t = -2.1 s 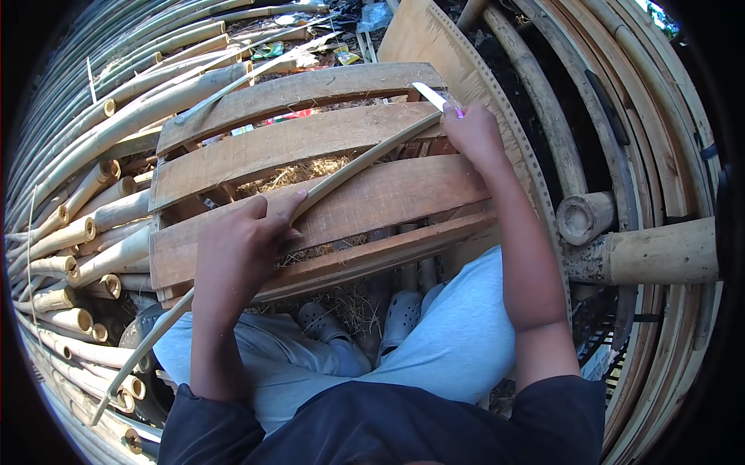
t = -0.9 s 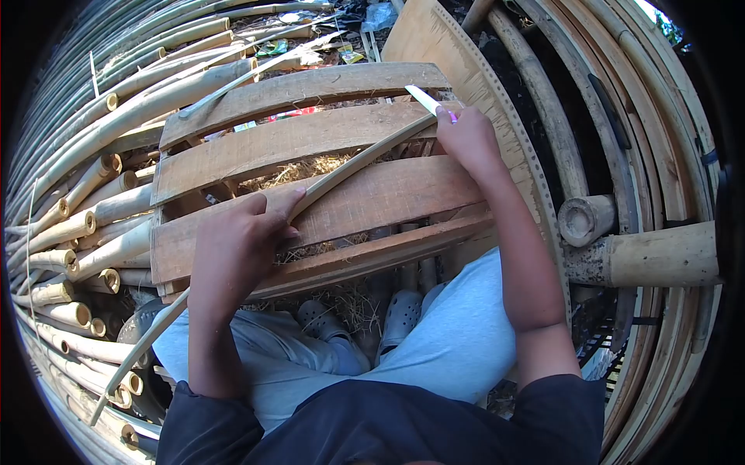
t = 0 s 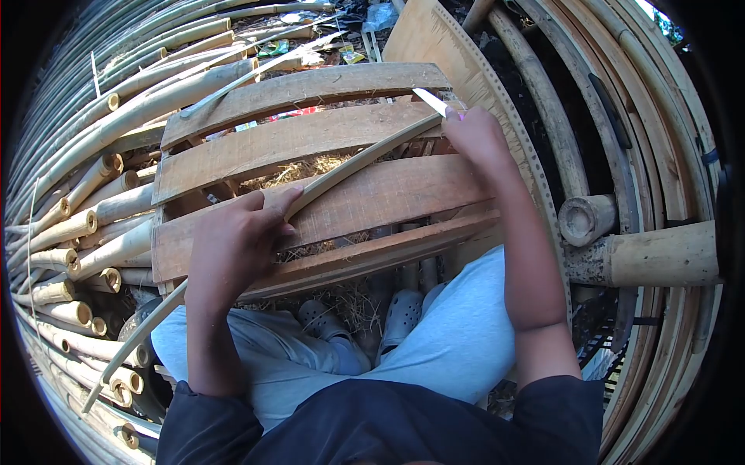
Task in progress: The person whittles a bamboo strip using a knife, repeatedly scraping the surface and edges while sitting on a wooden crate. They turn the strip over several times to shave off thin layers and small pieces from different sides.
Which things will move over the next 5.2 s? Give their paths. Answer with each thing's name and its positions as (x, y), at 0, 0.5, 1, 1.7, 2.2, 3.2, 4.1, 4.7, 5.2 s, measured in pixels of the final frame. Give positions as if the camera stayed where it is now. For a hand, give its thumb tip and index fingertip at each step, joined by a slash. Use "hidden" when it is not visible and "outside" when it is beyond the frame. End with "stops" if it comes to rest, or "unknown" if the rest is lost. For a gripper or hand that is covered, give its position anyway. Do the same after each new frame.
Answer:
long thin bamboo strip: (293, 208) (294, 207) (290, 211) (254, 234) (171, 126) (278, 58) (236, 73) (382, 118) (407, 138)
knife with pink handle: (445, 110) (425, 116) (397, 130) (420, 140) (440, 143) (381, 179) (511, 93) (517, 100) (435, 123)
left hand: (284, 234)/(297, 191) (286, 232)/(299, 189) (284, 229)/(297, 189) (282, 238)/(302, 196) (231, 122)/(248, 120) (323, 81)/(306, 71) (100, 283)/(111, 238) (198, 245)/(231, 198) (308, 186)/(328, 161)
right hand: (448, 111)/(458, 130) (430, 120)/(443, 137) (411, 124)/(428, 144) (418, 148)/(431, 140) (435, 160)/(454, 159) (364, 199)/(357, 166) (512, 87)/(494, 104) (510, 93)/(502, 104) (437, 129)/(447, 124)

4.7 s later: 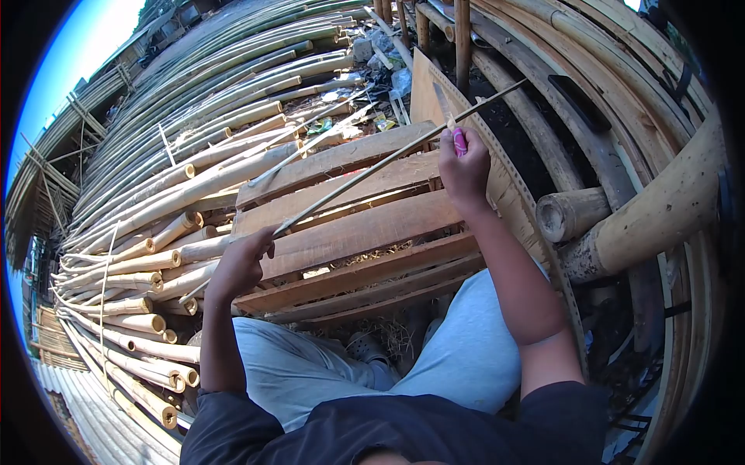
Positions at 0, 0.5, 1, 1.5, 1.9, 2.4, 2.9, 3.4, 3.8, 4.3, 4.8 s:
long thin bamboo strip: (367, 174) (386, 184) (379, 185) (351, 181) (380, 175) (390, 177) (387, 177) (383, 183) stops
knife with pink handle: (456, 133) (409, 169) (444, 144) (419, 139) (411, 149) (406, 155) (324, 241) (340, 237) (348, 242) (353, 227) (376, 209)
left hand: (257, 256)/(277, 231) (325, 223)/(335, 207) (273, 255)/(272, 245) (256, 265)/(255, 259) (318, 250)/(318, 244) (328, 267)/(334, 246) (329, 263)/(332, 248) stops
right hand: (445, 130)/(449, 140) (412, 173)/(419, 168) (442, 155)/(445, 150) (410, 146)/(415, 139) (392, 156)/(415, 163) (390, 173)/(409, 175) (330, 243)/(345, 249) (340, 241)/(357, 255) (353, 234)/(367, 245) (352, 225)/(370, 240) (384, 200)/(398, 218)

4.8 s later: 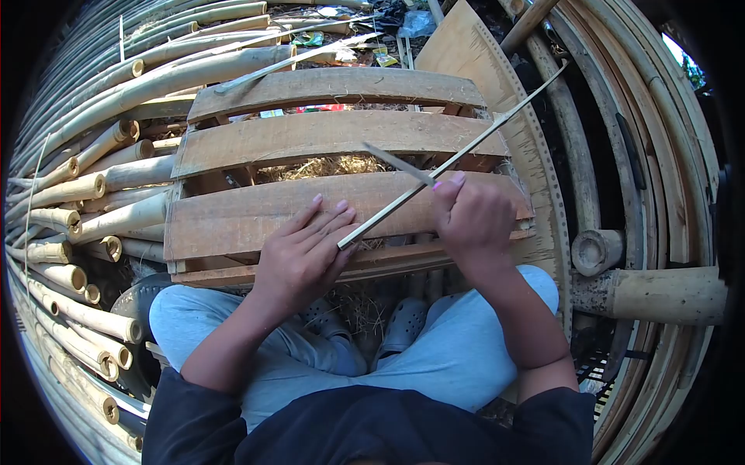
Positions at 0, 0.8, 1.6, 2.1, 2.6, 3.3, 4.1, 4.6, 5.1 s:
knife with pink handle: (428, 181) (478, 138) (463, 148) (447, 150) (351, 249) (363, 239) (347, 240) (356, 243) (367, 229)
right hand: (449, 176)/(454, 203) (497, 140)/(498, 169) (482, 141)/(485, 167) (458, 151)/(459, 175) (346, 270)/(380, 269) (360, 255)/(391, 263) (355, 246)/(385, 255) (356, 259)/(387, 270) (373, 234)/(403, 250)

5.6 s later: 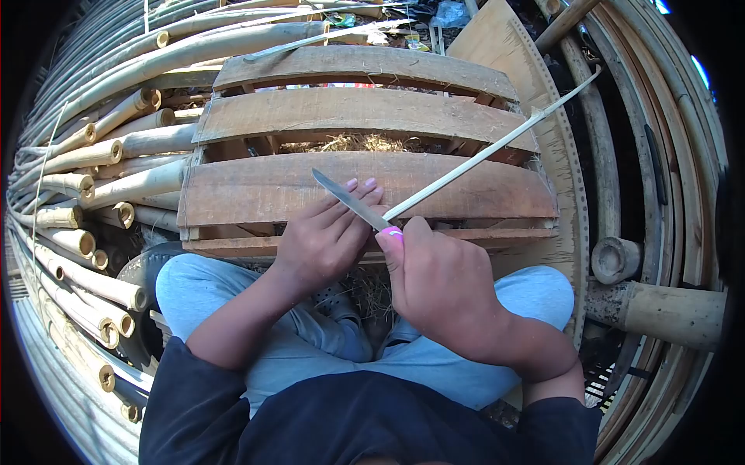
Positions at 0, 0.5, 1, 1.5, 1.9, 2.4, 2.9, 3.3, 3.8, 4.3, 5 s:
knife with pink handle: (383, 227) (395, 205) (424, 184) (410, 209) (444, 185) (398, 209) (396, 205) (385, 209) (386, 202) (393, 204) (406, 187)
left hand: (372, 221)/(379, 201) (375, 219)/(376, 201) (378, 223)/(383, 199) (373, 225)/(381, 206) (372, 223)/(382, 200) (371, 222)/(380, 204) (371, 221)/(380, 200) (371, 221)/(381, 200) (368, 217)/(365, 212) (371, 216)/(380, 198) (371, 212)/(381, 192)
right hand: (392, 227)/(420, 242) (399, 216)/(420, 231) (418, 199)/(444, 221) (413, 219)/(433, 238) (441, 197)/(461, 219) (399, 224)/(426, 238) (393, 217)/(423, 230) (396, 216)/(417, 228) (388, 216)/(413, 227) (391, 217)/(414, 225) (416, 181)/(431, 212)

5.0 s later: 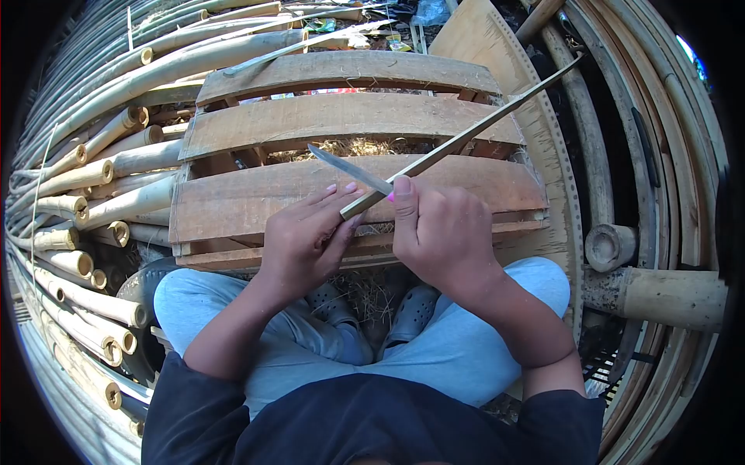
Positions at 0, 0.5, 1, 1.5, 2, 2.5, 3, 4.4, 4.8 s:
long thin bamboo strip: (466, 136) (463, 134) (466, 133) (471, 131) (474, 134) (472, 135) (474, 136) (478, 134) (485, 133)
knife with pink handle: (387, 189) (392, 195) (430, 156) (449, 142) (397, 195) (472, 132) (450, 147) (464, 145) (465, 137)
right hand: (395, 183)/(414, 213) (418, 179)/(423, 207) (442, 159)/(448, 191) (446, 150)/(450, 180) (415, 182)/(428, 213) (491, 129)/(492, 161) (472, 139)/(477, 174) (445, 148)/(468, 180) (445, 149)/(466, 165)

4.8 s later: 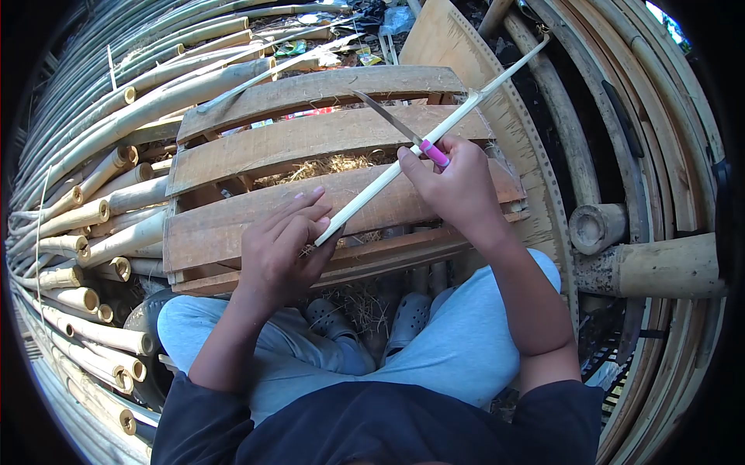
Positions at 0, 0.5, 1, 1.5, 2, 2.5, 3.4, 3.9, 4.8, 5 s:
long thin bamboo strip: (436, 135) (442, 127) (450, 134) (469, 136) (471, 142) (469, 142) (471, 139) (467, 140) stops
knife with pink handle: (419, 142) (435, 126) (402, 175) (412, 195) (386, 230) (398, 222) (406, 218) (421, 201) (411, 211) (401, 225)
left hand: (329, 232)/(325, 225) (350, 222)/(360, 201) (366, 231)/(369, 198) (385, 230)/(390, 207) (385, 238)/(386, 215) (387, 238)/(385, 217) (384, 241)/(384, 219) (384, 239)/(386, 217) stops
right hand: (399, 156)/(426, 169) (413, 137)/(431, 155) (394, 170)/(422, 196) (426, 177)/(426, 207) (405, 214)/(419, 241) (413, 206)/(426, 237) (439, 193)/(446, 228) (456, 169)/(464, 198) (416, 205)/(427, 232) (432, 192)/(440, 217)

